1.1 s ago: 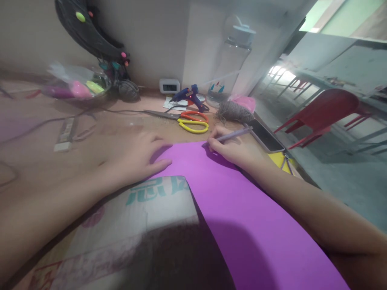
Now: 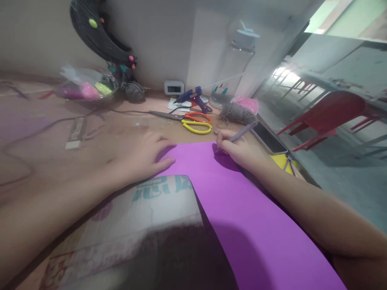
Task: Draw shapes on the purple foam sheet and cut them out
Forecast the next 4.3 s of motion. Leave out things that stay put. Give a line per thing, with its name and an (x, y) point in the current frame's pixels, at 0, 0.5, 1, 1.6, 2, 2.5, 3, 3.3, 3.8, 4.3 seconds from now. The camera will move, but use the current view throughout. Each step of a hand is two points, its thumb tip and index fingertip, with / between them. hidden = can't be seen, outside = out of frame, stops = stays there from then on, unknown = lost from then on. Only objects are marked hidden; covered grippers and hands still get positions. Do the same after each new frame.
purple foam sheet: (243, 209) (242, 210) (240, 215) (235, 214) (241, 215) (238, 216) (237, 217) (237, 214) (237, 215) (236, 218)
gray mechanical pencil: (239, 135) (239, 134) (258, 135) (229, 136) (238, 139) (222, 156) (222, 150) (227, 155) (226, 152) (218, 151)
small eraser: (216, 131) (216, 131) (216, 131) (217, 131) (218, 139) hidden hidden hidden hidden hidden
left hand: (176, 159)/(175, 146) (176, 159)/(175, 147) (176, 158)/(175, 147) (178, 163)/(186, 165) (232, 202)/(226, 177) (229, 206)/(225, 175) (230, 210)/(225, 174) stops
right hand: (222, 145)/(226, 149) (221, 148)/(226, 150) (229, 140)/(226, 136) (219, 130)/(217, 130) (224, 141)/(220, 138) (215, 148)/(212, 151) (215, 147)/(211, 149) (218, 153)/(218, 157) (217, 154)/(217, 154) (209, 148)/(207, 147)

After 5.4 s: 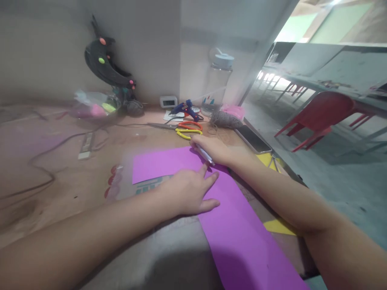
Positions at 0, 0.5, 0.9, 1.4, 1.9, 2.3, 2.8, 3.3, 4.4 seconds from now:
purple foam sheet: (226, 211) (227, 209) (225, 206) (226, 207) (222, 208) (222, 206) (221, 200) (222, 205) (215, 202)
gray mechanical pencil: (204, 154) (206, 144) (216, 134) (217, 137) (213, 149) (225, 136) (220, 138) (227, 137) (221, 145)
left hand: (218, 203)/(216, 174) (217, 200)/(214, 174) (212, 175)/(209, 166) (201, 179)/(202, 174) (175, 171)/(168, 150) (171, 169)/(171, 149) (171, 162)/(166, 147) (157, 148)/(162, 150) (180, 179)/(185, 172)
right hand: (197, 150)/(197, 151) (197, 143)/(199, 141) (202, 133)/(206, 132) (202, 134)/(207, 133) (201, 150)/(202, 147) (213, 137)/(215, 136) (206, 128)/(204, 138) (212, 124)/(209, 132) (198, 145)/(202, 144)

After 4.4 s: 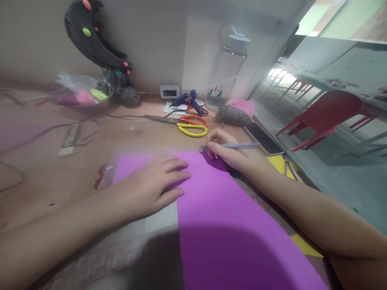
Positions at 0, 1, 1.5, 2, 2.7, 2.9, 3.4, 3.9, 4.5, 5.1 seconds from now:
purple foam sheet: (223, 213) (221, 215) (223, 216) (223, 216) (225, 222) (228, 224) (228, 225) (228, 225) (226, 223) (225, 224)
gray mechanical pencil: (232, 146) (223, 145) (225, 144) (238, 122) (249, 142) (229, 145) (224, 146) (225, 144) (239, 126) (228, 137)
left hand: (182, 184)/(187, 175) (184, 192)/(185, 171) (184, 192)/(185, 171) (184, 192)/(184, 171) (184, 191)/(195, 170) (184, 191)/(195, 170) (183, 191)/(197, 172) (184, 191)/(196, 171) (184, 191)/(187, 176) (183, 190)/(187, 176)
right hand: (204, 144)/(209, 143) (198, 150)/(206, 151) (199, 149)/(207, 150) (233, 99)/(227, 118) unknown

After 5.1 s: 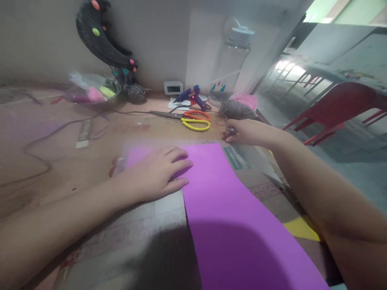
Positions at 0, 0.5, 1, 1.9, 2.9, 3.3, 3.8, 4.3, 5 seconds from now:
gray mechanical pencil: (231, 131) (209, 150) (206, 147) (213, 136) (218, 129) (224, 136) stops
right hand: (227, 139)/(227, 135) (210, 151)/(207, 152) (205, 149)/(201, 152) (212, 139)/(210, 142) (225, 105)/(206, 128) (197, 138)/(206, 137) (197, 138)/(207, 141) (196, 139)/(207, 142) (200, 140)/(209, 142)

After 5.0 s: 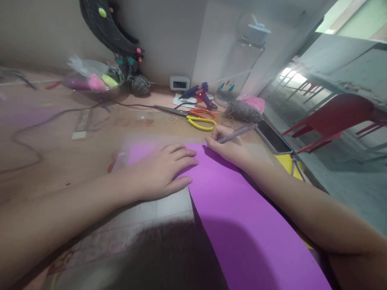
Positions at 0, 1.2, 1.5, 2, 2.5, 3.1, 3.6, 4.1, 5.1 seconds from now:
purple foam sheet: (238, 209) (238, 211) (237, 214) (241, 223) (245, 220) (244, 218) stops
gray mechanical pencil: (233, 135) (234, 128) (281, 113) (251, 146) (248, 144) (248, 145) (247, 145) (249, 147) (247, 152)
left hand: (192, 179)/(197, 165) (189, 169)/(188, 159) stops
right hand: (207, 140)/(216, 142) (212, 146)/(222, 146) (228, 114)/(235, 124) (221, 146)/(229, 148) (217, 147)/(226, 151) (219, 148)/(229, 153) (220, 149)/(231, 155) (221, 151)/(233, 157) (218, 157)/(230, 161)

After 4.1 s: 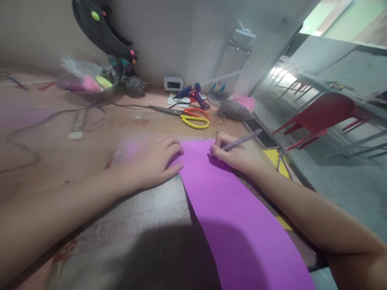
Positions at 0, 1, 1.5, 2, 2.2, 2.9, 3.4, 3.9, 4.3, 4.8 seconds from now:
gray mechanical pencil: (237, 143) (236, 147) (245, 138) (238, 141) (237, 141) (236, 144) (230, 171) (229, 172) (233, 142) (242, 134)
small eraser: (222, 134) (222, 134) (222, 134) (222, 134) (222, 134) (215, 145) (216, 142) (217, 139) (218, 137) hidden
left hand: (184, 165)/(182, 156) (183, 164)/(182, 156) (184, 165)/(182, 156) (184, 164)/(185, 162) (192, 180)/(191, 174) (195, 192)/(198, 170) (194, 191)/(198, 171) (194, 191)/(198, 171) (193, 190)/(198, 170) (193, 187)/(197, 170)
right hand: (213, 147)/(223, 152) (210, 153)/(220, 156) (219, 134)/(223, 142) unknown

